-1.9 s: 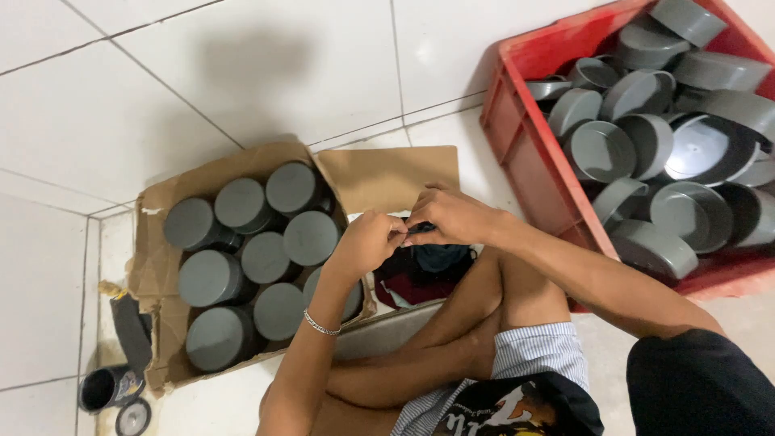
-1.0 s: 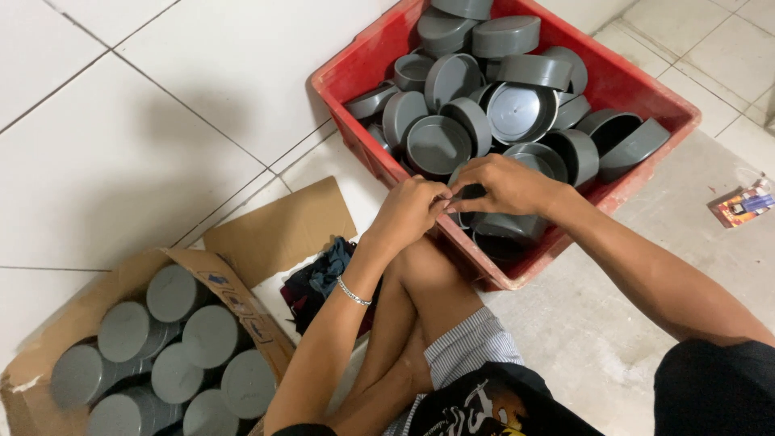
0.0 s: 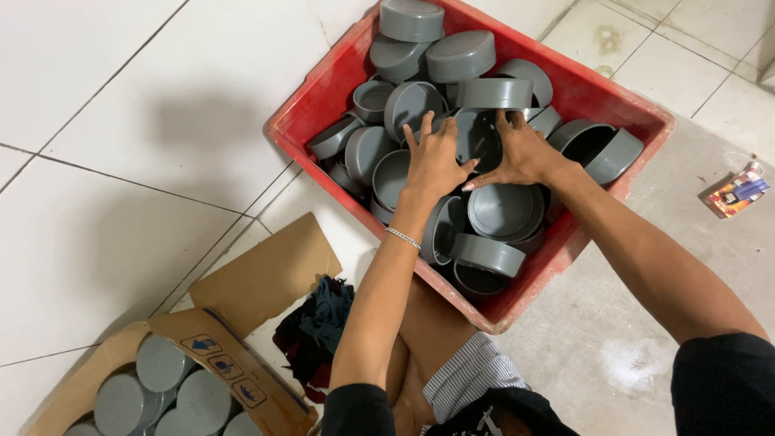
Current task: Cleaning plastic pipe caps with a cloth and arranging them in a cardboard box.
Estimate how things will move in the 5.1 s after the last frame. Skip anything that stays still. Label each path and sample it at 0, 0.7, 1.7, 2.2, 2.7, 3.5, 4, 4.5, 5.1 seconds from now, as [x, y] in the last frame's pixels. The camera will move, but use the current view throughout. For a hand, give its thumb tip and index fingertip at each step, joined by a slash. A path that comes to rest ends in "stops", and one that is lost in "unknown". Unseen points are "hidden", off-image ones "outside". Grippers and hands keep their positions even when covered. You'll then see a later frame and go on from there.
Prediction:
gray plastic pipe cap: [478, 139] [480, 151] [340, 289] [304, 357] [319, 356] [319, 355] [321, 353] [320, 355] [316, 360]
blue cleaning cloth: [329, 309] [329, 309] [329, 309] [329, 309] [329, 309] [290, 335] [311, 356] [304, 369] [304, 365]
left hand: [473, 164]/[451, 123] [497, 211]/[458, 109] [358, 341]/[317, 270] [328, 391]/[283, 357] [340, 389]/[299, 368] [344, 381]/[306, 365] [347, 378]/[297, 356] [325, 367]/[317, 366] [311, 371]/[307, 368]
right hand: [464, 194]/[499, 107] [501, 133]/[464, 132] [359, 357]/[312, 283] [328, 403]/[284, 364] [352, 355]/[302, 330] [307, 332]/[294, 309] [316, 366]/[325, 350] [308, 373]/[294, 347] [297, 362]/[290, 340]

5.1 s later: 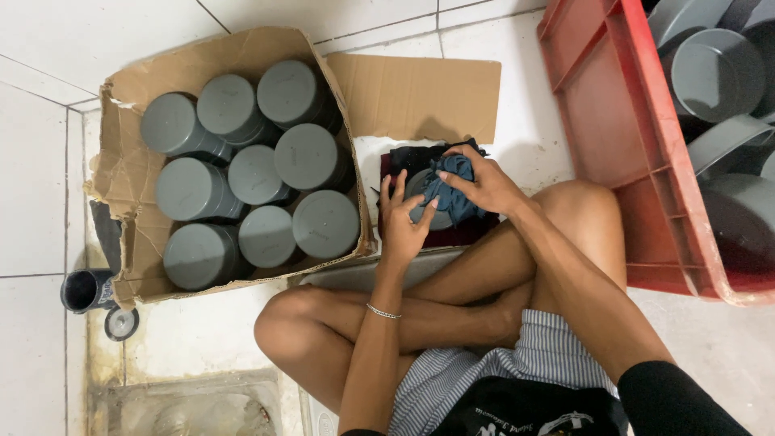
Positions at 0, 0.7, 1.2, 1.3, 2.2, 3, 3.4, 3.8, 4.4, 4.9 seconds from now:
blue cleaning cloth: [449, 188] [438, 180] [451, 209] [457, 191] [430, 179] [420, 190] [452, 201] [416, 206] [423, 186] [456, 200]
left hand: [435, 203]/[429, 198] [439, 224]/[404, 187] [437, 227]/[405, 187] [436, 229]/[405, 187] [432, 227]/[403, 185] [434, 231]/[403, 188] [435, 229]/[403, 189] [426, 225]/[402, 187] [434, 232]/[406, 192] [433, 231]/[405, 188]
right hand: [440, 180]/[442, 157] [443, 194]/[436, 166] [454, 226]/[459, 203] [458, 208]/[463, 189] [440, 195]/[444, 172] [430, 208]/[430, 183] [458, 218]/[466, 197] [421, 220]/[425, 194] [429, 203]/[434, 180] [460, 216]/[468, 197]

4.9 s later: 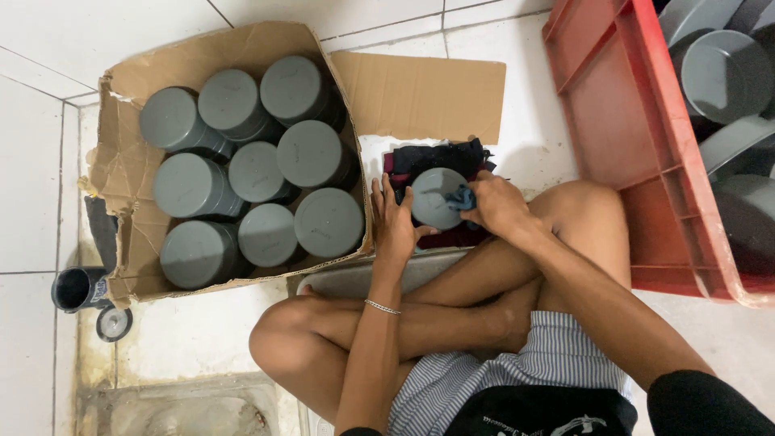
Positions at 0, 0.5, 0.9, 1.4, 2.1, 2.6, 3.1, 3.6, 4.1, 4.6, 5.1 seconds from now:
blue cleaning cloth: [463, 200] [440, 220] [441, 177] [459, 203] [458, 210] [422, 212] [442, 176] [458, 208] [419, 210] [447, 176] [449, 203]
right hand: [464, 217]/[472, 198] [442, 236]/[449, 212] [441, 196]/[453, 175] [460, 223]/[469, 204] [459, 230]/[467, 204] [425, 231]/[429, 204] [445, 195]/[454, 172] [463, 227]/[471, 207] [421, 226]/[428, 208] [455, 198]/[460, 173] [461, 230]/[450, 202]

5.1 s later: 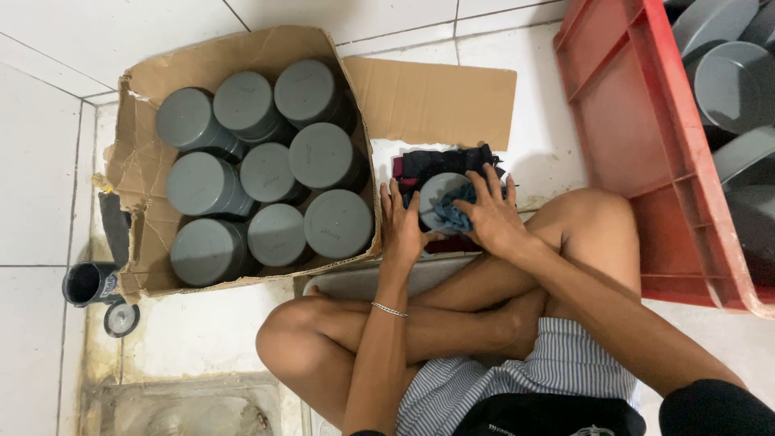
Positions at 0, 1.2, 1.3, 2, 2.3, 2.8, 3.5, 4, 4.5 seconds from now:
blue cleaning cloth: [458, 207] [448, 208] [466, 213] [474, 214] [453, 188] [474, 208] [475, 211] [453, 208] [446, 191]
right hand: [470, 235]/[459, 206] [467, 243]/[440, 220] [485, 245]/[461, 224] [490, 240]/[460, 221] [470, 205]/[450, 177] [488, 227]/[460, 211] [483, 235]/[460, 213] [458, 233]/[437, 216] [450, 214]/[430, 192]

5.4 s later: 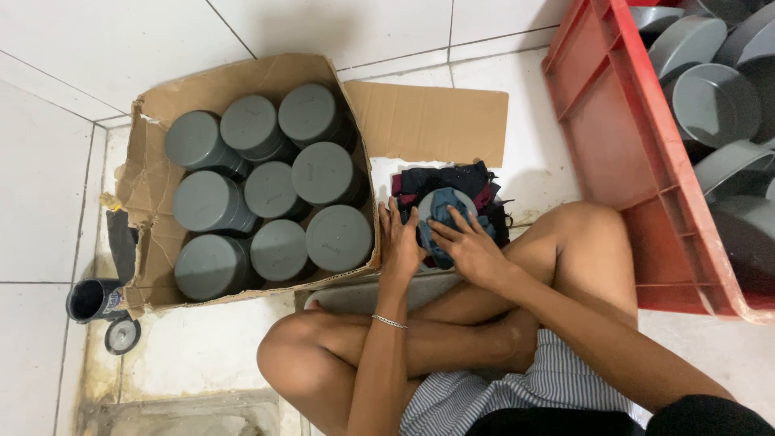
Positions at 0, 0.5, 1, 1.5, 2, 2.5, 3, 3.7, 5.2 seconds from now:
blue cleaning cloth: [451, 223] [444, 203] [467, 219] [458, 224] [448, 207] [481, 219] [459, 221] [447, 213] [441, 203]
left hand: [431, 250]/[413, 207] [438, 251]/[414, 208] [443, 252]/[414, 210] [430, 248]/[413, 216] [440, 251]/[414, 212] [451, 252]/[413, 208] [425, 254]/[412, 212] [448, 259]/[413, 213] [434, 218]/[420, 188]
right hand: [455, 250]/[431, 234] [453, 233]/[433, 200] [478, 241]/[459, 214] [458, 255]/[440, 241] [450, 228]/[430, 206] [489, 236]/[468, 215] [451, 251]/[433, 239] [459, 235]/[425, 218] [431, 230]/[427, 213]

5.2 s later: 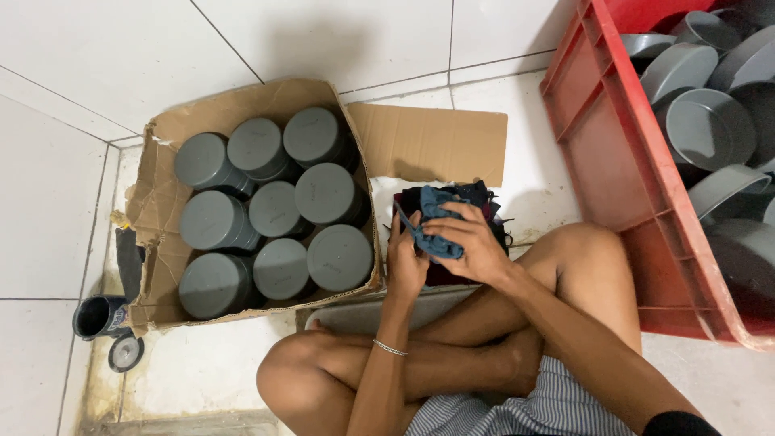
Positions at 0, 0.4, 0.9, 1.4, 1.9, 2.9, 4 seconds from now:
blue cleaning cloth: [438, 223] [450, 215] [438, 223] [462, 213] [459, 212] stops
right hand: [429, 249]/[425, 232] [445, 215]/[447, 198] [428, 250]/[424, 229] [449, 206]/[459, 194] [450, 209]/[458, 194] [441, 217]/[445, 195] [441, 221]/[446, 197]

